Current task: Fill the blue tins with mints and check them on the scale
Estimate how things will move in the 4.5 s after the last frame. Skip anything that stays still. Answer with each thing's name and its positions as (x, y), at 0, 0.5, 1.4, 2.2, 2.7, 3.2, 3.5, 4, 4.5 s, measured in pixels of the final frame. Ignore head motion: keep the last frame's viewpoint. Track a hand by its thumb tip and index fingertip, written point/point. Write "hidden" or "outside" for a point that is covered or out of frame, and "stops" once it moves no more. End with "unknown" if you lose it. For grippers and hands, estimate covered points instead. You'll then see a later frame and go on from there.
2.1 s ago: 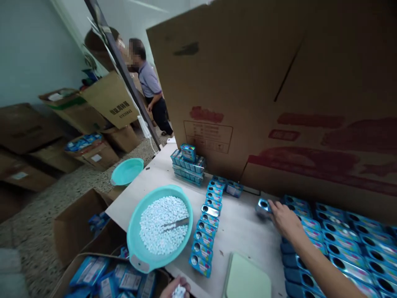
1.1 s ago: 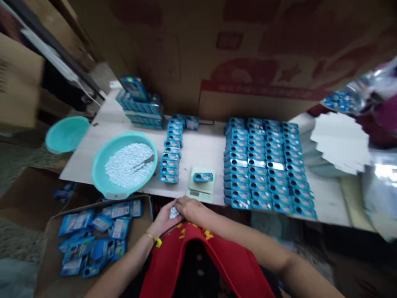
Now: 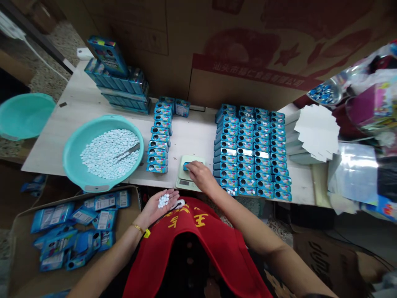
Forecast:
handful of white mints: (164, 200) (162, 200) (167, 193) (175, 187) (171, 186) (161, 206) (163, 204) (168, 197) (164, 199)
left hand: (168, 192)/(173, 189) (165, 191)/(169, 189) (167, 182)/(172, 181) (178, 178)/(179, 177) (173, 178)/(179, 175) (167, 196)/(167, 197) (169, 195)/(170, 195) (172, 188)/(179, 185) (166, 191)/(173, 186)
right hand: (190, 172)/(184, 168) (198, 164)/(192, 161) (174, 191)/(168, 183) (180, 187)/(175, 184) (186, 178)/(182, 174) (170, 206)/(168, 206) (171, 203)/(169, 204) (190, 170)/(187, 170) (209, 166)/(206, 164)

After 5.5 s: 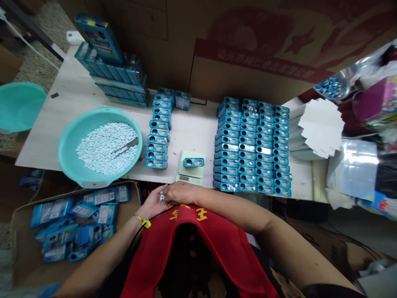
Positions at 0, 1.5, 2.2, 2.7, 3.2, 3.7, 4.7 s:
blue mint tin: (194, 162) (193, 163) (181, 107) stops
blue mint tin: (228, 187) (228, 187) (228, 187) (225, 185) (221, 183) (190, 163) (190, 163)
handful of white mints: (162, 196) (161, 190) (147, 196) (158, 185) (160, 190) (156, 193) (152, 192)
left hand: (169, 187)/(171, 186) (164, 184)/(169, 178) (149, 190)/(151, 182) (161, 180)/(166, 173) (163, 184)/(167, 177) (158, 186)/(163, 178) (155, 185)/(159, 179)
right hand: (168, 198)/(168, 201) (199, 166)/(195, 155) (205, 121)/(201, 111) (229, 192)/(223, 186) (221, 190)/(216, 187) (192, 165)/(187, 163) (199, 162)/(195, 156)

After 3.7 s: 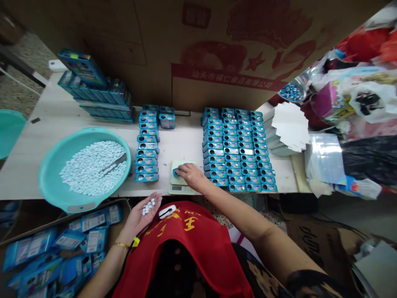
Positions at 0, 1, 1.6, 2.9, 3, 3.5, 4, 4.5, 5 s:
handful of white mints: (148, 207) (144, 207) (169, 175) (158, 187) (156, 190) (149, 203) (147, 200) (151, 199) (164, 183)
left hand: (150, 199)/(155, 191) (147, 199)/(150, 193) (180, 175)/(177, 174) (159, 179)/(160, 179) (157, 181)/(158, 182) (150, 196)/(151, 194) (146, 193)/(150, 189) (151, 192)/(155, 188) (164, 176)/(168, 174)
right hand: (182, 174)/(177, 173) (188, 170)/(184, 165) (186, 171)/(183, 167) (188, 175)/(186, 168) (188, 176)/(187, 169) (201, 174)/(198, 168) (191, 178)/(192, 167) (191, 178)/(189, 168) (187, 184)/(180, 174)

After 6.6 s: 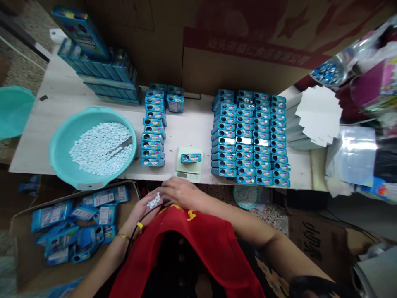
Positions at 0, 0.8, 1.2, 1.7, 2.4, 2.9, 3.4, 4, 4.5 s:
blue mint tin: (191, 158) (173, 109) stops
blue mint tin: (226, 173) (226, 173) (226, 173) (210, 171) (189, 160) stops
handful of white mints: (154, 201) (144, 193) (146, 187) (153, 186) (143, 187) (144, 188) (160, 187) (167, 172) (156, 180)
left hand: (157, 196)/(160, 186) (148, 189)/(148, 179) (149, 184)/(151, 174) (156, 182)/(159, 174) (144, 181)/(147, 176) (144, 182)/(147, 176) (163, 175)/(168, 173) (168, 165)/(173, 162) (156, 173)/(162, 168)
right hand: (165, 196)/(162, 191) (178, 115)/(174, 107) (215, 146)/(212, 141) (218, 176)/(214, 174) (208, 162)/(206, 155) (199, 166)/(201, 152) (167, 186)/(161, 183) (187, 163)/(182, 162) (196, 156)/(192, 153)

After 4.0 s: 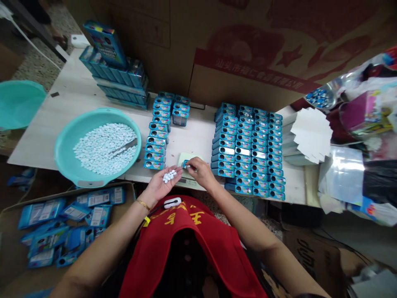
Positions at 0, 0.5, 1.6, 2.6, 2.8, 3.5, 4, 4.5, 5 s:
blue mint tin: (189, 165) (189, 165) (178, 130) (179, 123) stops
blue mint tin: (225, 173) (225, 173) hidden (197, 169) (188, 165) (190, 167) stops
handful of white mints: (169, 175) (158, 182) (143, 184) (151, 189) (152, 191) (147, 190) (157, 188) (159, 192) (166, 186)
left hand: (171, 168)/(176, 166) (159, 176)/(164, 171) (145, 178)/(147, 175) (154, 182)/(158, 180) (153, 184)/(156, 181) (147, 184)/(152, 178) (160, 183)/(164, 179) (162, 182)/(162, 178) (170, 179)/(174, 176)
right hand: (189, 168)/(185, 166) (199, 161)/(196, 159) (182, 135)/(181, 126) (205, 174)/(201, 173) (188, 169)/(186, 168) (209, 171)/(208, 162) (174, 188)/(167, 179) (169, 184)/(163, 187) (189, 174)/(185, 175)

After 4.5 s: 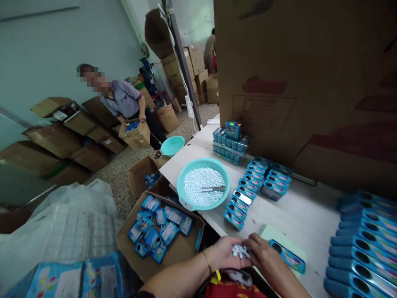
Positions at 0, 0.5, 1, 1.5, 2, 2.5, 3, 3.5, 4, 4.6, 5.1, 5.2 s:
blue mint tin: (287, 256) (287, 256) (287, 256) (287, 256) (287, 256) (287, 256) (287, 256) (287, 256) (287, 256) (272, 248) (280, 254) (281, 251)
handful of white mints: (241, 251) (247, 251) (237, 245) (228, 240) (226, 245) (240, 250) (238, 260) (232, 266) (243, 258) (249, 241) (255, 242) (253, 240)
left hand: (246, 242)/(248, 238) (253, 245)/(259, 246) (241, 238)/(248, 236) (231, 234)/(236, 233) (229, 237)/(234, 235) (243, 241)/(250, 244) (244, 252)/(250, 254) (238, 257)/(240, 256) (246, 249)/(250, 252) (253, 232)/(256, 234) (259, 234)/(262, 237) (258, 234)/(262, 236)
right hand: (251, 250)/(243, 249) (284, 259)/(278, 255) (294, 253)/(286, 245) (333, 276)/(324, 269) (300, 260)/(294, 252) (278, 254)/(272, 244) (249, 267)/(244, 260) (241, 268)/(238, 268) (269, 264)/(264, 248) (287, 269)/(279, 247) (293, 273)/(286, 251) (294, 271)/(291, 251)

